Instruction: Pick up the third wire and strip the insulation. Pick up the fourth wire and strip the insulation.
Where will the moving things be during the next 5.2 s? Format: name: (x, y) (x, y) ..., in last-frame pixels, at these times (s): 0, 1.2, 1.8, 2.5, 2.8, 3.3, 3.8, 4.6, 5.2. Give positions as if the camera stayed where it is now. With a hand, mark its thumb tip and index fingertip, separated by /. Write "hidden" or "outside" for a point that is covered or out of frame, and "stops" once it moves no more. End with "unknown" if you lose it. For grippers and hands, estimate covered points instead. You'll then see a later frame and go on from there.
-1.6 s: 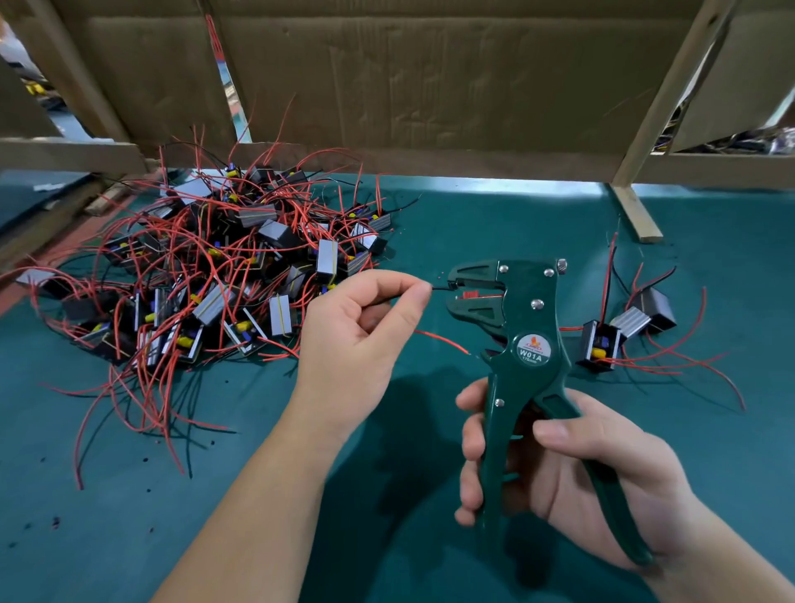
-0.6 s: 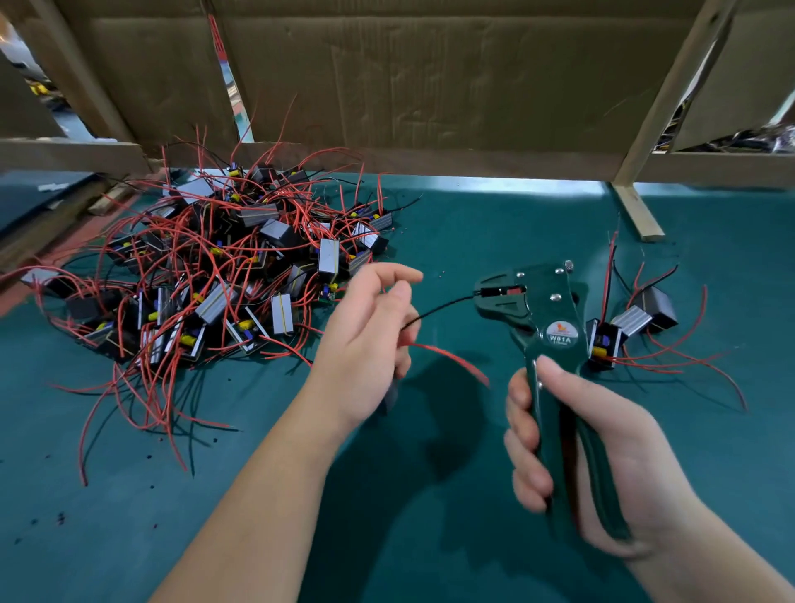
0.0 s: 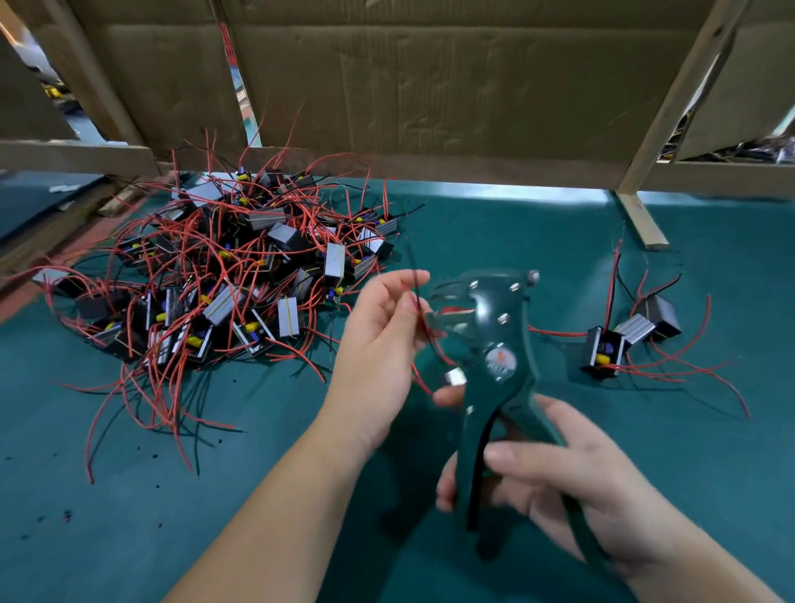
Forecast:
green wire stripper: (497, 379) (639, 319) (593, 324) (554, 341) (571, 343) (605, 324) (573, 335) (578, 334) (565, 347)
small metal-cased module with red and black wires: (453, 377) (672, 343) stops
small metal-cased module with red and black wires: (334, 261) (317, 249) (409, 299) (415, 344) (403, 352) (439, 386) hidden hidden (409, 389)
left hand: (411, 298)/(425, 280) (323, 257)/(258, 205) (419, 298)/(399, 282) (441, 290)/(456, 307) (442, 294)/(438, 325) (487, 323)/(433, 277) (489, 344)/(491, 292) (479, 337)/(471, 345) (430, 310)/(458, 299)
right hand: (498, 501)/(440, 412) (599, 346)/(608, 347) (593, 377)/(514, 329) (564, 402)/(476, 349) (580, 398)/(484, 345) (597, 384)/(515, 321) (546, 404)/(490, 317) (558, 407)/(511, 317) unknown

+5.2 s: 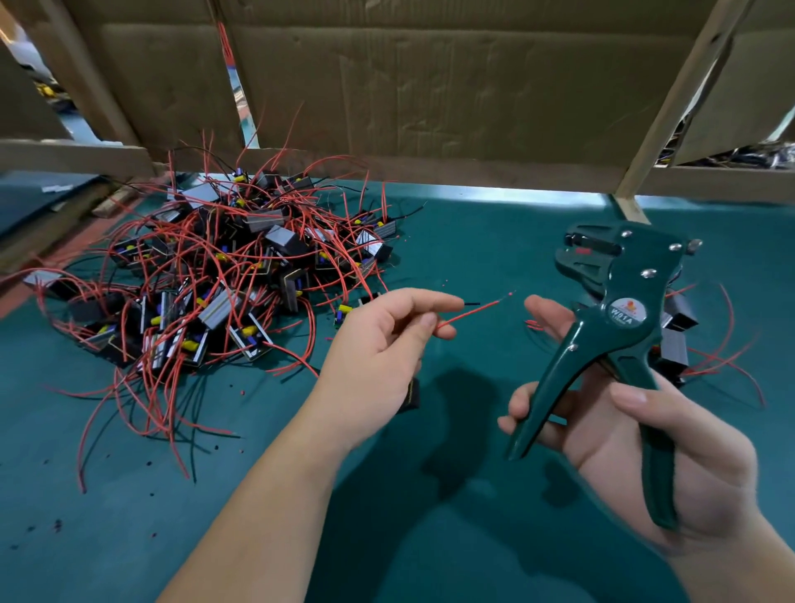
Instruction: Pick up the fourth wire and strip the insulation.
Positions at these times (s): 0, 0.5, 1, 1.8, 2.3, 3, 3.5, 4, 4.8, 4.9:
green wire stripper: (569, 354) (558, 365) (546, 382) (568, 351) (536, 381) (557, 366) (479, 411) (616, 329) (664, 321) (657, 317)
small metal-cased module with red and black wires: (410, 395) (405, 368) (402, 373) (397, 380) hidden hidden (421, 430) (467, 422) (566, 393) (579, 389)
left hand: (431, 315)/(460, 304) (431, 293)/(448, 283) (449, 301)/(456, 298) (413, 287)/(426, 291) (437, 298)/(443, 310) (426, 300)/(458, 308) (437, 324)/(441, 274) (265, 294)/(280, 237) (371, 312)/(383, 303) (381, 309)/(387, 301)

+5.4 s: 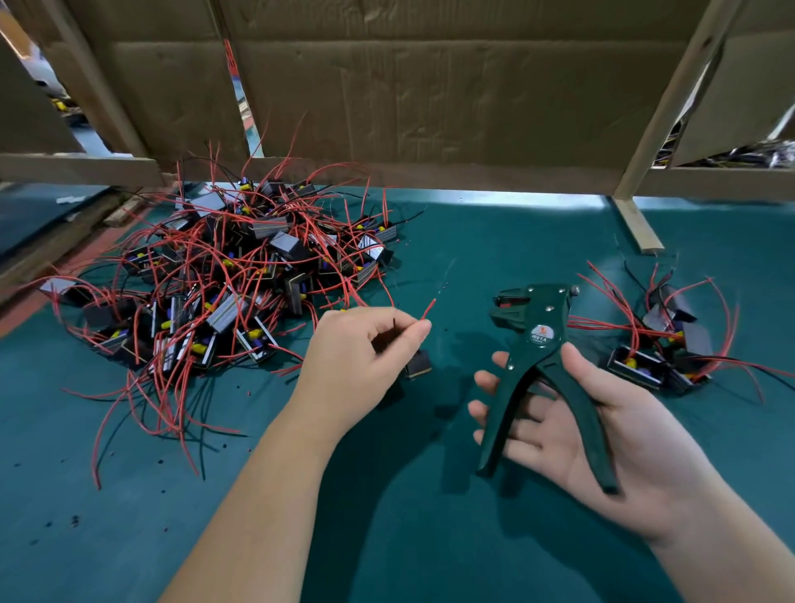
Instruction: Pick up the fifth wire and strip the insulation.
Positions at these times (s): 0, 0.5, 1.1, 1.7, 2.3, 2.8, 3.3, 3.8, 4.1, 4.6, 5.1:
green wire stripper: (537, 348) (539, 348) (515, 368) (514, 375) (513, 378) (517, 379) (538, 360) (502, 377) (509, 376) (508, 380) (507, 383)
small metal-cased module with red and black wires: (414, 364) (421, 344) (413, 352) hidden hidden hidden (393, 377) hidden hidden hidden hidden
left hand: (422, 321)/(420, 340) (422, 293)/(440, 288) (433, 305)/(442, 309) (433, 307)/(438, 311) (427, 310)/(435, 312) (426, 313)/(436, 313) (382, 299)/(381, 308) (422, 320)/(426, 325) (427, 316)/(438, 315) (426, 320)/(436, 321) (425, 319)/(435, 321)
right hand: (548, 345)/(479, 362) (552, 346)/(478, 341) (567, 350)/(447, 391) (549, 377)/(457, 413) (531, 391)/(458, 414) (531, 389)/(462, 419) (545, 366)/(482, 394) (520, 412)/(441, 406) (521, 416)/(446, 410) (510, 435)/(447, 418) (512, 441)/(456, 424)

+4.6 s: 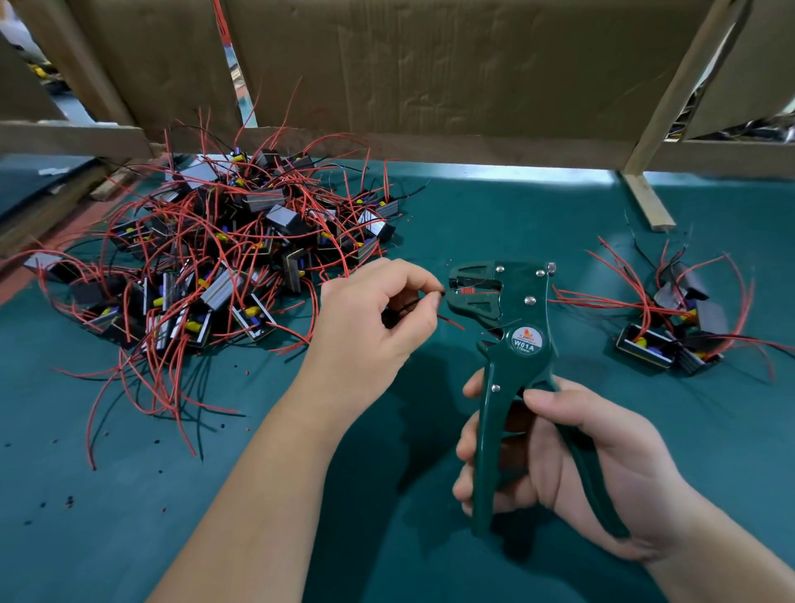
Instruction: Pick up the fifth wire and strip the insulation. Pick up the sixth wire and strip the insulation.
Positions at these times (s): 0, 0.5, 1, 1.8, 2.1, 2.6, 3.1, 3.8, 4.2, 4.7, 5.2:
green wire stripper: (522, 357) (521, 360) (544, 350) (557, 323) (684, 279) (705, 281) (737, 283) (630, 292) (562, 320) (533, 349) (531, 351)
small metal-cased module with red and black wires: hidden hidden hidden hidden (606, 305) (603, 308) (558, 351) (602, 336) (630, 327) stops
small circuit board with red and black wires: hidden hidden hidden (344, 295) (347, 294) (400, 291) (395, 316) hidden hidden hidden hidden
left hand: (431, 296)/(442, 297) (431, 295)/(442, 297) (418, 280)/(424, 277) (481, 323)/(467, 311) (357, 297)/(337, 275) (394, 274)/(387, 313) (400, 272)/(411, 240) (397, 265)/(392, 228) (420, 268)/(436, 260) (436, 283)/(447, 285) (428, 287)/(437, 293)
right hand: (525, 414)/(455, 397) (528, 421)/(464, 404) (517, 396)/(497, 411) (530, 400)/(481, 326) (615, 333)/(625, 301) (626, 336)/(632, 312) (637, 331)/(671, 285) (578, 331)/(573, 310) (581, 379)/(485, 345) (527, 417)/(471, 394) (525, 423)/(477, 398)

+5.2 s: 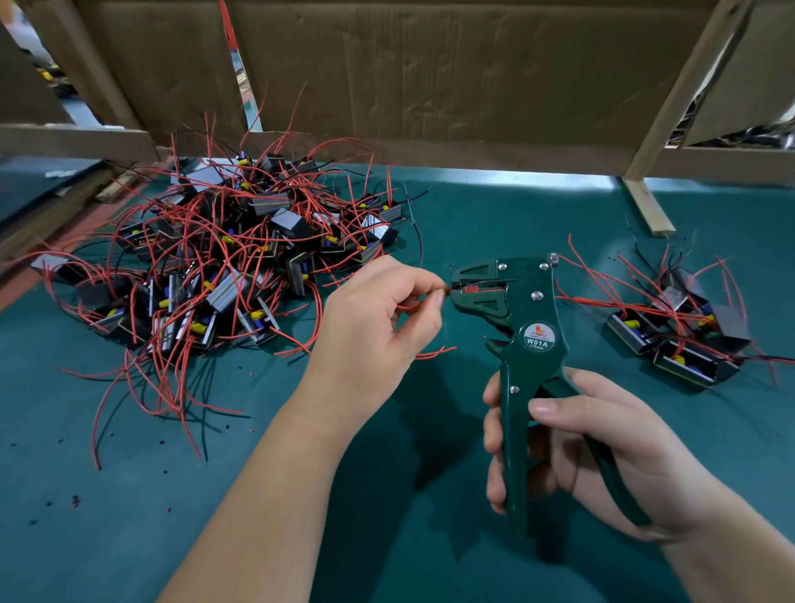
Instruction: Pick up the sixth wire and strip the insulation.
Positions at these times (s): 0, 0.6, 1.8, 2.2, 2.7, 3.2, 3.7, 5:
green wire stripper: (534, 354) (550, 344) (528, 358) (527, 360) (534, 358) (538, 362) (543, 363) hidden
left hand: (432, 290)/(441, 296) (409, 277)/(404, 245) (434, 299)/(443, 295) (433, 299)/(444, 299) (438, 295)/(450, 295) (444, 286)/(460, 282) (446, 285)/(452, 287) unknown
right hand: (529, 424)/(480, 400) (514, 393)/(498, 392) (539, 423)/(465, 401) (524, 425)/(474, 406) (524, 422)/(477, 403) (526, 422)/(478, 400) (534, 425)/(476, 401) unknown

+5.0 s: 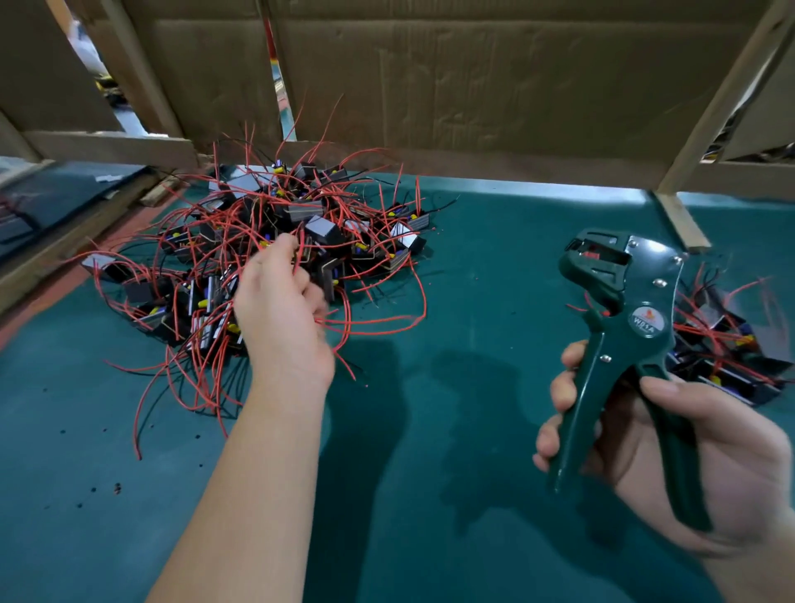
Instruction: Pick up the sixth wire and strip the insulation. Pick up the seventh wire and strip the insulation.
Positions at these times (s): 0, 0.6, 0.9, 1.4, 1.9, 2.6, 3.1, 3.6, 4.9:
green wire stripper: hidden (676, 322) (671, 322) (667, 333) (680, 330) (681, 339) (652, 343) (629, 327) (564, 364)
small metal-cased module with red and black wires: (407, 236) (407, 236) (407, 236) (409, 236) (425, 292) (400, 371) (436, 340) hidden hidden

